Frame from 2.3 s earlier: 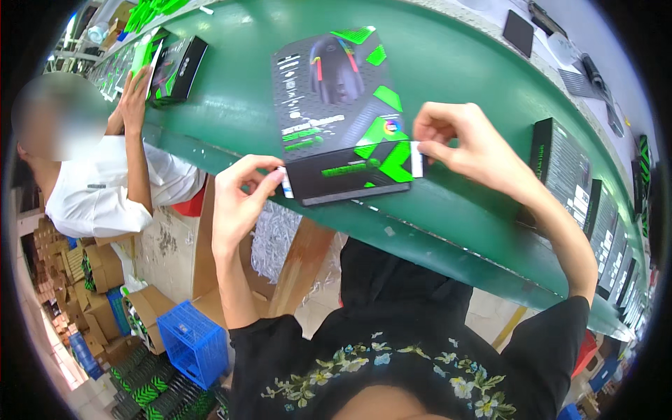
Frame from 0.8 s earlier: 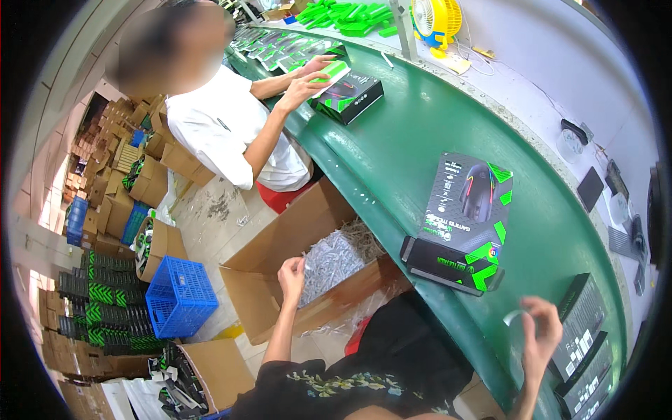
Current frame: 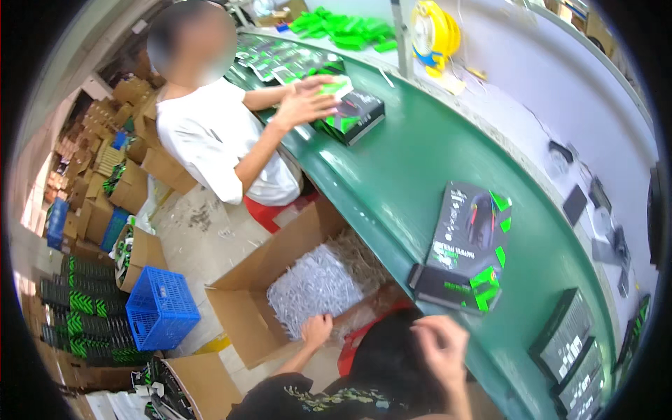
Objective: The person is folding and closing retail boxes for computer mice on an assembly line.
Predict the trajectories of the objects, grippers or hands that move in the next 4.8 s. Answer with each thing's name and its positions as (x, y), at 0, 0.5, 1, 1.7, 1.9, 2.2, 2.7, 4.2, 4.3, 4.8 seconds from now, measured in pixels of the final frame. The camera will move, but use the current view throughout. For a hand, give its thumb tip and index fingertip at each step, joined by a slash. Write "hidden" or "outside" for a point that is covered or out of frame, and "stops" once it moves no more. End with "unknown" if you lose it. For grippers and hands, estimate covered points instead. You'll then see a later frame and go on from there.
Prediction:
black and green mouse box: (466, 248) (466, 248) (475, 248) (487, 247) (513, 229) (497, 226) (499, 247) (537, 280) (535, 273) (511, 273)
left hand: (328, 312)/(323, 318) (327, 297)/(324, 299) (418, 254)/(443, 238) (437, 289)/(455, 260) (469, 210)/(481, 190) (456, 192)/(460, 154) (441, 232)/(455, 235) (457, 256)/(470, 240) (454, 252)/(467, 243) (509, 277)/(496, 256)
right hand: (424, 330)/(424, 323) (509, 309)/(514, 284) (516, 298)/(514, 270) (518, 303)/(518, 283) (551, 253)/(550, 224) (553, 241)/(550, 201) (547, 264)/(535, 258) (529, 284)/(551, 247) (520, 287)/(552, 249) (533, 285)/(564, 252)

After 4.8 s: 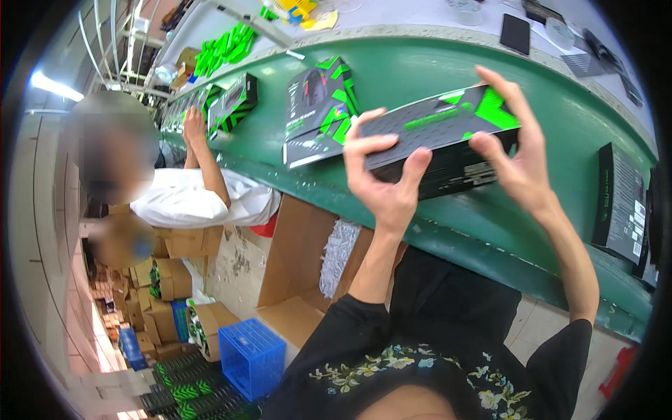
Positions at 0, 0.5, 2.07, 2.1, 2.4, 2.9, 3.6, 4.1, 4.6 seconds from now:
black and green mouse box: (439, 142) (576, 183) stops
black and green mouse box: (318, 110) (318, 110) (357, 139) (359, 140) (367, 139) (383, 137) (386, 148) stops
white adhesive backing strip: hidden (377, 123) (454, 156) (455, 157) (447, 209) hidden hidden hidden hidden
left hand: (424, 147)/(392, 138) (289, 146)/(287, 136) (340, 178)/(338, 178) (342, 180)/(340, 179) (346, 184)/(344, 180) (347, 183)/(348, 182) (342, 191)/(341, 189) (343, 192)/(341, 192) (348, 195)/(345, 190)
right hand: (472, 136)/(482, 72) (549, 97)/(542, 73) (450, 148)/(448, 141) (453, 150)/(449, 143) (448, 198)/(432, 185) (415, 265)/(394, 246) (510, 196)/(503, 181) (503, 213)/(497, 197) (497, 216)/(491, 198)

